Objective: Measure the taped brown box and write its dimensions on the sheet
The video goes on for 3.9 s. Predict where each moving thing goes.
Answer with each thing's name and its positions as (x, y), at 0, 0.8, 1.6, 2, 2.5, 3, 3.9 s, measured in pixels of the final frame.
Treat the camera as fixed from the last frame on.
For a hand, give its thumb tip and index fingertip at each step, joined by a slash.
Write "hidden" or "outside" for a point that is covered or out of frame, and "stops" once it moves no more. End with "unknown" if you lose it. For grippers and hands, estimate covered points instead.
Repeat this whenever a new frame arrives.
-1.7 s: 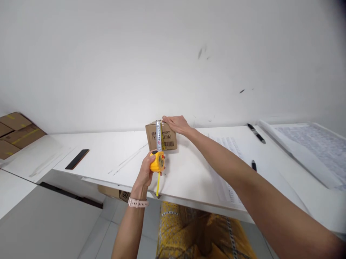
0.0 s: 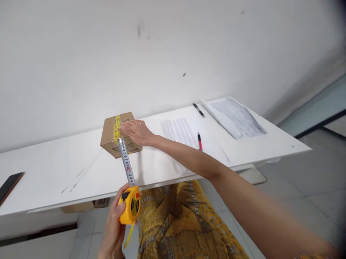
yellow tape measure: (130, 205) (173, 184) (170, 129) stops
red and black pen: (200, 142) (200, 142) (219, 139) stops
left hand: (127, 201)/(130, 187) (183, 193)/(172, 156) (182, 138)/(180, 126) (203, 164)/(205, 160) (208, 167)/(205, 156) stops
right hand: (121, 126)/(118, 131) (204, 148)/(201, 153) (211, 136)/(212, 137) (214, 132)/(205, 133) (203, 141)/(212, 145) (205, 143)/(214, 147) (206, 144)/(215, 147)

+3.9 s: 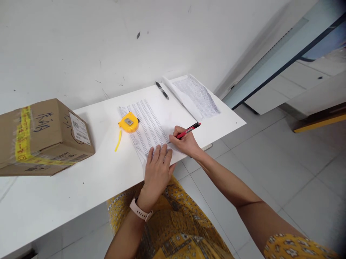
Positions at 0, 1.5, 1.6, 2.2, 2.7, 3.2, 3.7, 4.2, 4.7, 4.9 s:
yellow tape measure: (129, 123) (129, 123) (129, 123) (129, 123) (126, 125) (139, 147) (92, 230) (36, 186) (45, 215) (45, 223)
red and black pen: (185, 132) (186, 132) (187, 131) (192, 130) (164, 142) stops
left hand: (174, 162)/(171, 150) (174, 162)/(171, 150) (174, 162)/(170, 150) (174, 162)/(171, 150) (140, 136)/(137, 126) (154, 159)/(128, 137) outside/(71, 224) outside/(9, 178) outside/(30, 210) outside/(30, 220)
right hand: (170, 137)/(179, 140) (171, 136)/(180, 139) (172, 136)/(180, 138) (173, 131)/(180, 135) (178, 129)/(166, 124) (176, 129)/(170, 123) (45, 175)/(55, 168) (12, 114)/(16, 120) (16, 119)/(39, 125) (20, 117)/(40, 125)

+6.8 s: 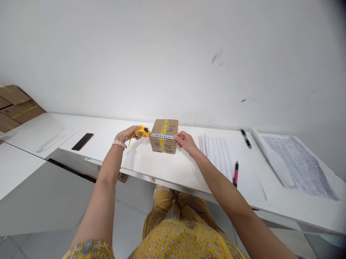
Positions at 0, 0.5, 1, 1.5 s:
brown cardboard box with yellow tape: (164, 136) (164, 136) (166, 135) (170, 141)
yellow tape measure: (142, 132) (147, 171) (148, 152) (158, 154)
left hand: (142, 128)/(147, 132) (142, 170)/(155, 160) (148, 148)/(151, 146) (160, 153)/(160, 144)
right hand: (172, 135)/(176, 138) (179, 133)/(175, 131) (173, 139)/(174, 129) (179, 126)/(174, 124)

